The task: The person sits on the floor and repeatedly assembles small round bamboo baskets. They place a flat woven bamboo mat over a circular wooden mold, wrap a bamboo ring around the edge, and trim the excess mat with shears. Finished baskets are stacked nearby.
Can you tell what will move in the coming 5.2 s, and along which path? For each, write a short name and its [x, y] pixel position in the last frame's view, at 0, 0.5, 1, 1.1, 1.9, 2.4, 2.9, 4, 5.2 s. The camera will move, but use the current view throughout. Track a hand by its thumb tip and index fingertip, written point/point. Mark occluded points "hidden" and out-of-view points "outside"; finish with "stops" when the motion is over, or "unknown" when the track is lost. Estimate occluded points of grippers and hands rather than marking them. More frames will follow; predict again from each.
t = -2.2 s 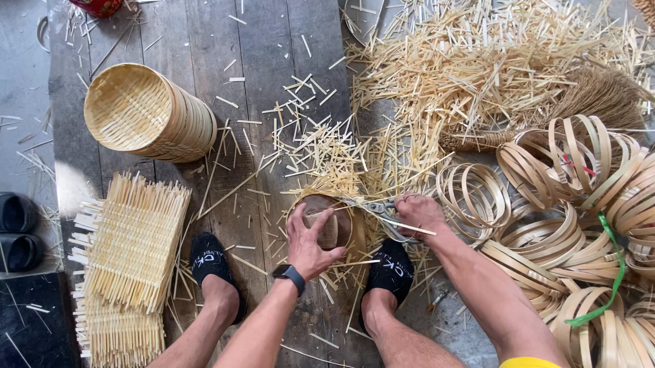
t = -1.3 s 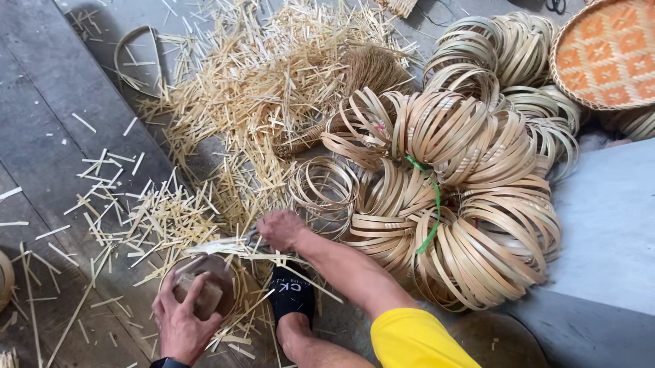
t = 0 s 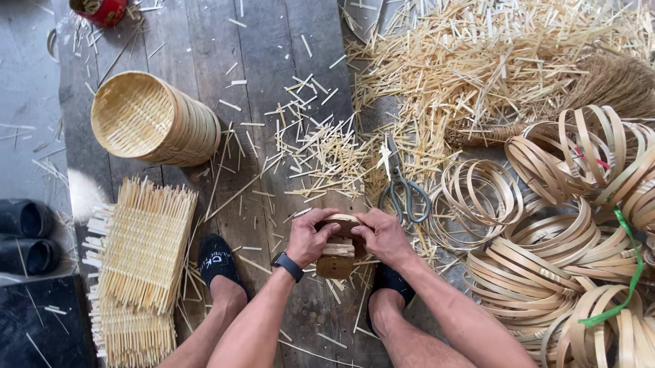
round wooden mold: [337, 248] [341, 244] [337, 245] [338, 246] [341, 250] [335, 257] [333, 247] [385, 231] [359, 267]
small round bamboo basket: [340, 219] [338, 223] [334, 224] [337, 227] [337, 231] [333, 239] [325, 228] [297, 233] [120, 129]
left hand: [338, 227]/[338, 212] [323, 234]/[319, 217] [329, 231]/[327, 217] [322, 237]/[322, 221] [325, 242]/[323, 228] [334, 240]/[334, 229] [328, 228]/[326, 218] [277, 211]/[268, 206] [153, 160]/[163, 150]
right hand: [356, 229]/[352, 215] [369, 222]/[361, 211] [351, 227]/[351, 215] [357, 233]/[356, 216] [367, 234]/[360, 217] [357, 233]/[351, 222] [333, 261]/[359, 214] [412, 235]/[404, 208] [386, 268]/[381, 240]

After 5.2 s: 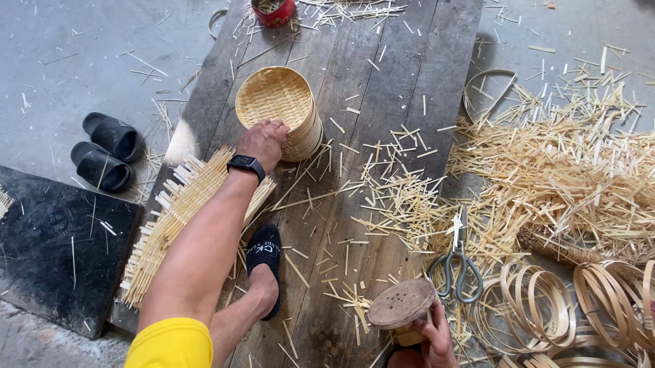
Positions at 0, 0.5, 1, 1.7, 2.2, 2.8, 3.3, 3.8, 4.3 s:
round wooden mold: [402, 307] [384, 271] [377, 261] [377, 261] [377, 261] [377, 261] [377, 261] [377, 261] hidden
woven bamboo mat: [194, 199] [194, 199] [213, 203] [216, 203] [222, 200] [226, 204] [166, 162] [240, 153] [390, 258]
left hand: [275, 133]/[285, 129] [361, 252]/[364, 246] [242, 227]/[226, 218] [249, 236]/[238, 212] [243, 250]/[226, 209] [203, 239]/[194, 239] [117, 199]/[119, 205] [156, 189]/[151, 185] [343, 245]/[335, 231]
right hand: [421, 322]/[421, 294] [423, 268]/[402, 261] [412, 292]/[401, 295] [416, 291]/[404, 291] [417, 290]/[406, 288] [418, 291]/[408, 289] [421, 288]/[410, 286] [450, 284]/[432, 275] [420, 273]/[425, 261]

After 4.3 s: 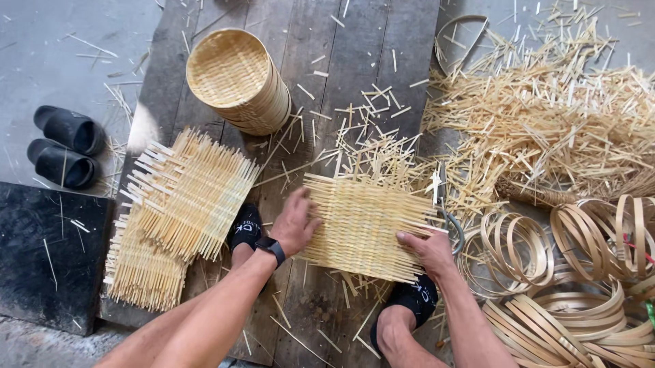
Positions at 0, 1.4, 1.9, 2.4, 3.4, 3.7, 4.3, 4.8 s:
woven bamboo mat: [366, 228] [362, 216] [368, 215] [376, 219] stops
bamboo ring: hidden hidden [548, 240] [452, 243] [405, 331] [378, 261] [381, 255] [374, 221]
left hand: [319, 221]/[309, 208] [351, 250]/[372, 217] [382, 235]/[384, 201] [395, 226]/[417, 224] [362, 215]/[380, 264] [321, 195]/[334, 214] [341, 195]/[336, 218] [342, 205]/[340, 200]
right hand: [398, 238]/[402, 226] [467, 226]/[475, 223] [556, 263]/[557, 259] [511, 283]/[545, 253] [376, 269]/[387, 262] [470, 238]/[436, 242] [444, 217]/[444, 255] [408, 225]/[413, 219]

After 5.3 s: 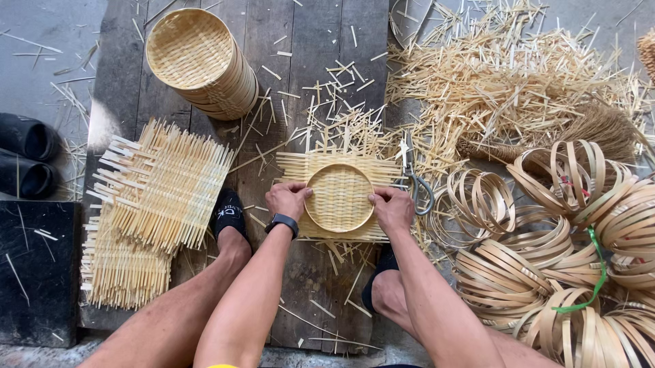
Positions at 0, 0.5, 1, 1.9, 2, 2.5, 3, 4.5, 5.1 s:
woven bamboo mat: [340, 196] [340, 196] [340, 196] [345, 181] [346, 182] [344, 179] [335, 189] [334, 198] [338, 200]
left hand: [308, 190]/[303, 184] [308, 190]/[302, 185] [305, 194]/[301, 188] [333, 166]/[335, 162] [333, 167]/[334, 163] [332, 165]/[334, 163] [329, 162]/[327, 166] [309, 180]/[305, 178] [318, 173]/[301, 157]
right hand: [372, 196]/[375, 191] [372, 192]/[375, 189] [369, 196]/[372, 191] [320, 225]/[326, 181] [320, 225]/[326, 181] [319, 215]/[323, 180] [334, 162]/[330, 154] [316, 163]/[334, 173] [376, 135]/[376, 153]

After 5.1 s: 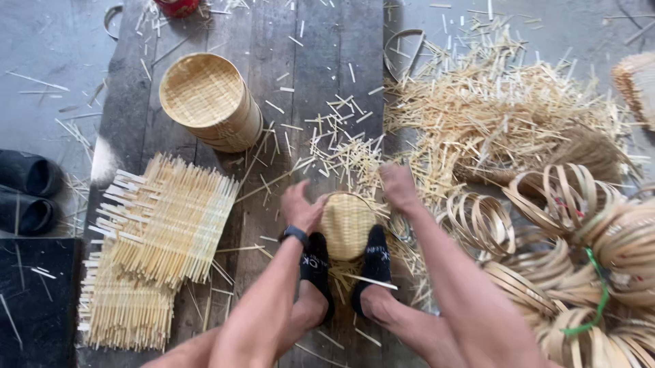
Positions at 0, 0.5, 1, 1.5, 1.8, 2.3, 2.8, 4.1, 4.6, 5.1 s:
metal shears: [417, 200] [417, 200] [403, 199] [431, 216] [425, 230] [401, 230] [412, 239] [394, 212] [394, 212] [388, 211]
round wooden mold: hidden [358, 202] [342, 214] [354, 210] [350, 209] [349, 210] [347, 210] [352, 214] [347, 213] [354, 216]
woven bamboo mat: [346, 225] [362, 217] [343, 218] [353, 213] [349, 213] [347, 213] [346, 211] [353, 194] [345, 192] [350, 197]
bamboo ring: [346, 225] [343, 220] [341, 215] [353, 211] [349, 209] [348, 210] [347, 209] hidden hidden hidden
left hand: [326, 199]/[308, 184] [341, 235]/[355, 225] [361, 234]/[327, 199] [356, 228]/[354, 186] [359, 232]/[354, 194] [354, 235]/[356, 197] [364, 226]/[352, 193] [357, 238]/[370, 213] [364, 228]/[340, 192] [355, 233]/[342, 196]
right hand: [381, 162]/[381, 178] [452, 235]/[455, 237] [394, 230]/[418, 208] [427, 224]/[425, 230] [410, 238]/[408, 235] [388, 235]/[391, 244] [403, 246]/[416, 255] [405, 218]/[417, 212] [404, 219]/[418, 210] [399, 221]/[414, 214]

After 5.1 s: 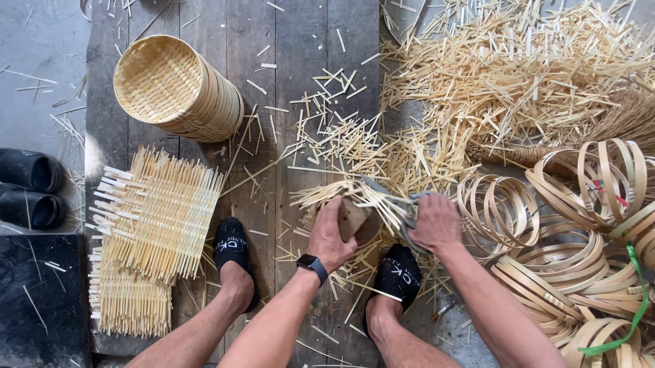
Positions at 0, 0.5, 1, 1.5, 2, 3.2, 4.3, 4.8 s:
metal shears: [397, 204] [393, 206] [392, 208] [394, 208] [396, 209] [410, 213] [420, 182] [420, 182]
round wooden mold: [350, 219] [350, 218] [346, 219] [347, 220] [342, 220] [340, 224] [352, 247] [354, 238]
woven bamboo mat: [346, 196] [347, 196] [345, 194] [345, 195] [341, 195] [339, 195] [358, 218] [352, 209]
bamboo ring: hidden hidden [346, 219] [346, 220] [342, 221] [338, 224] [359, 214] [353, 235]
left hand: [352, 237]/[337, 196] [337, 241]/[346, 199] [362, 234]/[325, 197] [352, 245]/[340, 196] [365, 241]/[343, 195] [338, 250]/[355, 210] [346, 209]/[344, 200] [327, 235]/[323, 232]
right hand: [408, 218]/[426, 210] [419, 214]/[418, 201] [409, 212]/[416, 206] [416, 219]/[416, 209] [416, 219]/[415, 208] [420, 212]/[430, 214] [377, 225]/[384, 221] [380, 241]/[384, 245]

